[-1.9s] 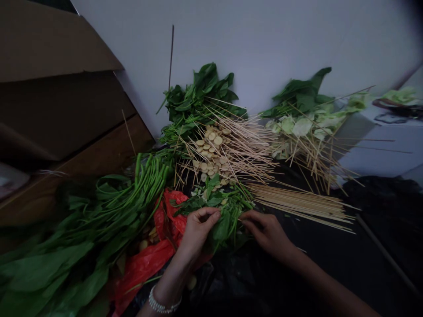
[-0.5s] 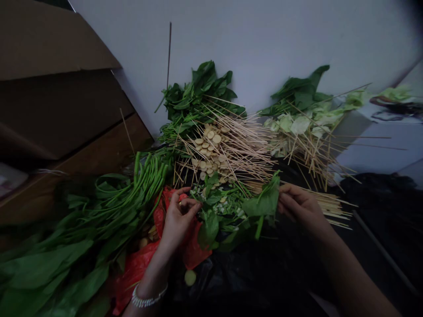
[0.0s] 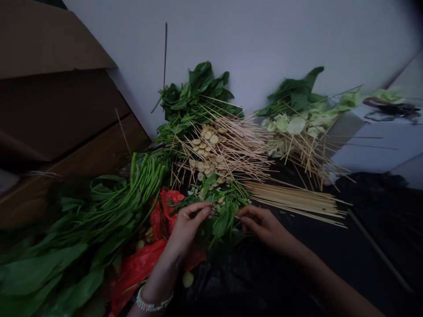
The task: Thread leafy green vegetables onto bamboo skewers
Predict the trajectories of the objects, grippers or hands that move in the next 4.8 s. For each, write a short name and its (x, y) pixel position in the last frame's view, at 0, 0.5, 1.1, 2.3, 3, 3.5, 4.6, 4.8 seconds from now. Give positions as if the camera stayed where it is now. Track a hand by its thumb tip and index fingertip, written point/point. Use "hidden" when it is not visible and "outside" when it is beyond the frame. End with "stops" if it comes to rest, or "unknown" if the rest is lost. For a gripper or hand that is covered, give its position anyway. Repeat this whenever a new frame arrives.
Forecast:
bunch of folded green leaves: (224, 225) (223, 224) (223, 225) (274, 263) (264, 258) (228, 226) (227, 221) (225, 220)
small leaf sprig: hidden hidden hidden hidden (202, 228) (215, 225) hidden hidden
left hand: (212, 209)/(212, 205) (216, 211)/(215, 209) (216, 212)/(216, 210) (227, 226)/(230, 215) (207, 203)/(208, 200) (221, 212)/(221, 206) (220, 220)/(223, 205) (230, 228)/(226, 205)
right hand: (238, 217)/(237, 222) (238, 219)/(235, 223) (236, 219)/(235, 224) (287, 230)/(284, 236) (277, 224)/(274, 231) (243, 219)/(240, 223) (237, 219)/(236, 224) (235, 219)/(236, 223)

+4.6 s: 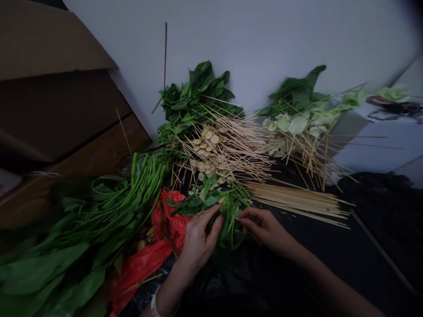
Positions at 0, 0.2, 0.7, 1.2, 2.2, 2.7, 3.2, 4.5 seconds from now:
bamboo skewer: (238, 219) (238, 219) (233, 207) (260, 144) hidden hidden hidden hidden
bunch of folded green leaves: (227, 222) (226, 220) (205, 206) (230, 134) (257, 106) stops
left hand: (221, 220)/(223, 205) (230, 229)/(226, 206) (212, 208)/(200, 183) (205, 204)/(192, 183) (203, 219)/(206, 209) (206, 232)/(212, 223) (173, 223)/(180, 215) unknown
right hand: (238, 220)/(237, 224) (236, 219)/(237, 223) (249, 214)/(248, 220) (278, 154)/(272, 157) (281, 171)/(275, 167) (285, 204)/(277, 202) (299, 206)/(286, 198) (266, 214)/(259, 208)

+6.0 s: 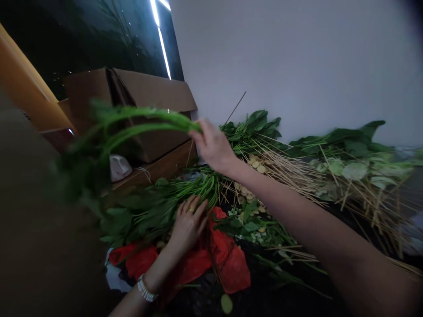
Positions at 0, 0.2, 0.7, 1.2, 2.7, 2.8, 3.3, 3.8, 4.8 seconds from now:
long leafy green stalk: (142, 123) (241, 104) (258, 173) (258, 181) (263, 174) (262, 174) (264, 178) (261, 180) (257, 183)
handful of green leaves and stems: hidden hidden hidden hidden (252, 214) (253, 217) hidden hidden (227, 219)
left hand: (204, 216)/(207, 202) (212, 209)/(214, 202) (250, 210)/(253, 207) (274, 244)/(267, 238) (256, 232)/(261, 234) (258, 233)/(264, 236) (239, 206)/(246, 196) (239, 206)/(242, 196) (256, 224)/(261, 222)
right hand: (190, 129)/(192, 132) (265, 155)/(258, 161) (291, 213)/(286, 214) (274, 230)/(271, 219) (282, 219)/(280, 213) (282, 218)/(280, 214) (286, 218)/(286, 216) (284, 222)/(283, 219) (275, 217)/(271, 217)

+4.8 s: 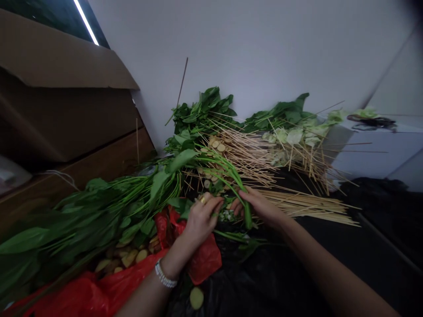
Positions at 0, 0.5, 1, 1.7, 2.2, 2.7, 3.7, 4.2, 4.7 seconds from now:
long leafy green stalk: (215, 161) (210, 168) (209, 165) (214, 168) (215, 169) (212, 170) (204, 174) (226, 163) (222, 185)
handful of green leaves and stems: (187, 208) (192, 211) (187, 212) hidden hidden (172, 212) (177, 219) (170, 217) (163, 213)
left hand: (219, 204)/(224, 200) (229, 212)/(231, 208) (225, 213)/(226, 220) (191, 192)/(199, 174) (192, 191)/(195, 194) (202, 196)/(206, 195) (212, 202)/(217, 207) (206, 196)/(210, 191) (193, 195)/(200, 182)
right hand: (237, 191)/(234, 193) (230, 197)/(227, 200) (228, 200)/(225, 198) (235, 204)/(231, 199) (236, 203)/(231, 197) (231, 206)/(229, 197) (228, 210)/(223, 203) (244, 190)/(235, 189) (237, 207)/(228, 209)

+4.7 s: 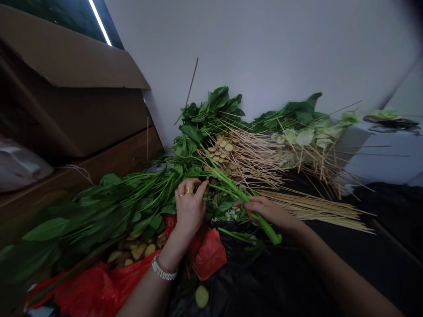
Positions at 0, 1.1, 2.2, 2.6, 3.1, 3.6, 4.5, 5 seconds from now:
long leafy green stalk: (230, 184) (224, 191) (229, 163) (219, 164) (213, 177) (214, 181) (223, 193) (217, 184)
handful of green leaves and stems: (172, 209) (188, 212) (200, 206) (195, 197) (196, 206) (198, 205) (191, 186) (195, 204)
left hand: (201, 192)/(208, 181) (231, 212)/(234, 207) (199, 190)/(205, 195) (204, 191)/(204, 186) (188, 185)/(190, 172) (193, 187)/(197, 184) (211, 198)/(217, 188) (187, 185)/(192, 184)
right hand: (244, 207)/(235, 208) (237, 209)/(238, 225) (239, 201)/(240, 210) (244, 197)/(240, 197) (246, 200)/(244, 193) (247, 199)/(244, 194) (244, 205)/(238, 199) (244, 202)/(240, 199)

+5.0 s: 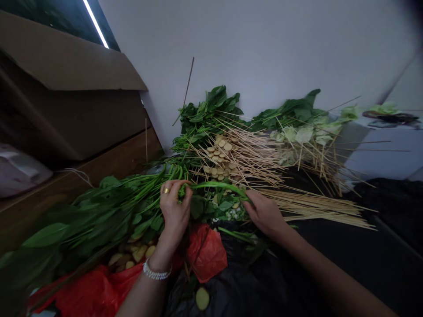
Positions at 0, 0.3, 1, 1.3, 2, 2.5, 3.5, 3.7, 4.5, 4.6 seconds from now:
long leafy green stalk: (217, 184) (230, 167) (221, 173) (238, 156) (220, 182) (220, 185) (232, 200) (250, 216) (284, 202) (295, 192)
handful of green leaves and stems: (195, 204) (187, 200) (196, 205) (192, 205) (201, 205) (198, 202) (196, 187) (198, 191) (199, 196) (202, 193)
left hand: (187, 186)/(191, 184) (171, 182)/(175, 178) (187, 187)/(186, 173) (179, 187)/(182, 173) (194, 191)/(200, 180) (180, 187)/(186, 188) (218, 204)/(228, 194) (225, 210)/(232, 202) (225, 214)/(227, 213) (225, 211)/(228, 209)
right hand: (244, 201)/(240, 198) (253, 189)/(252, 193) (248, 197)/(244, 191) (257, 187)/(256, 182) (243, 202)/(239, 196) (241, 200)/(236, 194) (238, 205)/(235, 192) (238, 207)/(234, 201) (243, 203)/(243, 204) (252, 195)/(248, 192)

